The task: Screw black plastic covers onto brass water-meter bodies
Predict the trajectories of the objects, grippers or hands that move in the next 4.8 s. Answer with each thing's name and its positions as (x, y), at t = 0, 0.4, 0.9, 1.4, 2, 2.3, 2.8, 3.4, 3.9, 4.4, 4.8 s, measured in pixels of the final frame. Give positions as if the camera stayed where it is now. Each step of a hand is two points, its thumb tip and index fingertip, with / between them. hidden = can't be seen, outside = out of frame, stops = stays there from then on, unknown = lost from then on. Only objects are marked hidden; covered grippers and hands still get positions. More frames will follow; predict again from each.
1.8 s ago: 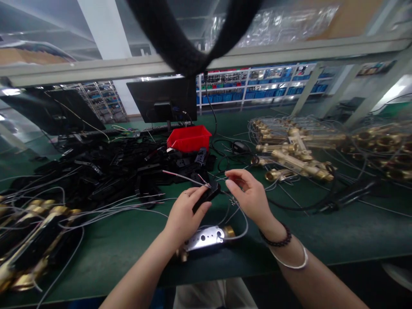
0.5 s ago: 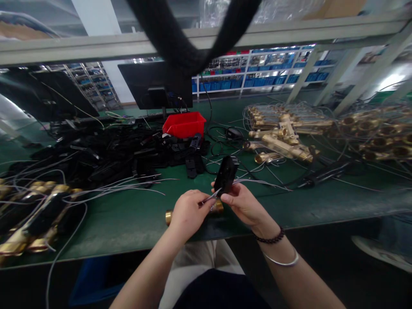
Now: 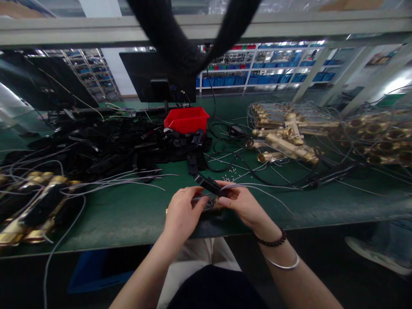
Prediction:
brass water-meter body with grey wires: (203, 205) (203, 205) (203, 205) (203, 205) (203, 205) (203, 205) (198, 214) (195, 214) (197, 210) (202, 211) (198, 213)
black plastic cover: (210, 185) (202, 194) (197, 195) (194, 193) (197, 196) (195, 201) (196, 204) stops
left hand: (202, 197)/(204, 192) (190, 200)/(195, 201) (186, 203)/(192, 203) (184, 202)/(186, 191) (181, 203)/(185, 194) (180, 205)/(187, 198) (181, 207)/(189, 200) (179, 202)/(182, 191) (193, 211)/(192, 196) (194, 211)/(194, 198) (197, 212)/(196, 198)
right hand: (216, 202)/(210, 184) (208, 209)/(206, 191) (207, 206)/(203, 192) (204, 193)/(206, 200) (208, 200)/(203, 196) (209, 202)/(212, 193) (207, 214)/(202, 199) (211, 213)/(204, 207) (215, 214)/(206, 210) (234, 200)/(237, 205) (203, 202)/(204, 205)

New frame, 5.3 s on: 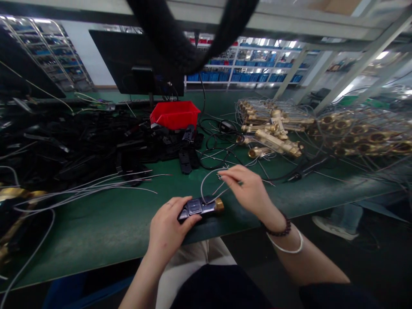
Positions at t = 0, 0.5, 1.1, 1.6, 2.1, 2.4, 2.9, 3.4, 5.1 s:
brass water-meter body with grey wires: (198, 212) (198, 211) (190, 214) (195, 211) (197, 212) (198, 213) (199, 214) (198, 215) (77, 227)
black plastic cover: (195, 207) (195, 206) (182, 209) (190, 206) (193, 206) (194, 207) (194, 208) (195, 207) (78, 221)
black electric screwdriver: (308, 167) (308, 167) (308, 167) (308, 167) (319, 163) hidden (237, 146) (226, 149) hidden
left hand: (193, 212)/(191, 199) (195, 212)/(192, 199) (192, 210)/(183, 188) (190, 206)/(180, 187) (191, 210)/(184, 191) (192, 212)/(189, 198) (197, 213)/(191, 201) (198, 213)/(192, 201) (87, 231)/(70, 214)
right hand: (222, 176)/(215, 175) (229, 171)/(225, 173) (187, 209)/(184, 211) (316, 154)/(332, 144) unknown

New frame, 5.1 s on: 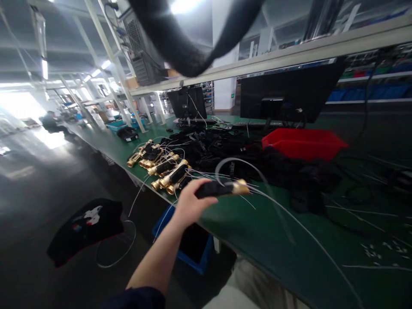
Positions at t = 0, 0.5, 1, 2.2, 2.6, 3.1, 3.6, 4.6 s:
brass water-meter body with grey wires: hidden hidden outside (396, 263) (324, 258) (317, 253) (313, 247) (313, 247)

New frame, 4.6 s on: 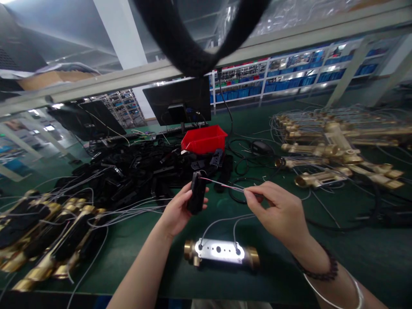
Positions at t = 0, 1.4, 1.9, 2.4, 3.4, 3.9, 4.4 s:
black plastic cover: (197, 193) (208, 205) (215, 207) (227, 202) (267, 226) (238, 249) (228, 243)
left hand: (193, 190)/(199, 181) (207, 204)/(212, 191) (216, 213)/(219, 194) (227, 215)/(230, 191) (286, 247)/(257, 193) (249, 221)/(246, 204) (219, 191)/(222, 187)
right hand: (247, 192)/(245, 197) (239, 196)/(236, 200) (234, 198)/(231, 201) (240, 192)/(243, 191) (324, 179)/(287, 181) (293, 190)/(278, 167) (242, 263)/(235, 227)

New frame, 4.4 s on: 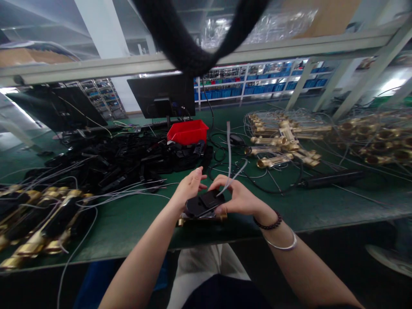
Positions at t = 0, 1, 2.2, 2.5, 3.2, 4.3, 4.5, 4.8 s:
black plastic cover: (205, 203) (199, 201) (201, 202) (199, 207) (198, 212) (200, 211) stops
left hand: (199, 169)/(202, 169) (193, 210)/(199, 209) (189, 207)/(192, 207) (185, 212)/(193, 204) (182, 215)/(194, 203) (192, 209)/(196, 200) (197, 217)/(198, 203) (198, 213)/(199, 202)
right hand: (214, 213)/(211, 193) (208, 210)/(207, 199) (211, 208)/(213, 190) (211, 209)/(210, 205) (213, 220)/(209, 215) (211, 220)/(205, 218) (222, 220)/(210, 217) (233, 187)/(229, 185)

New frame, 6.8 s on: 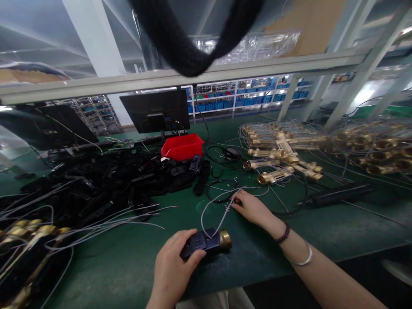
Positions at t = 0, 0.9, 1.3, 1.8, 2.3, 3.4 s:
right hand: (233, 205)/(231, 202) (233, 205)/(234, 205) (236, 202)/(234, 205) (233, 205)/(228, 208) (228, 199)/(227, 202) (300, 190)/(305, 192)

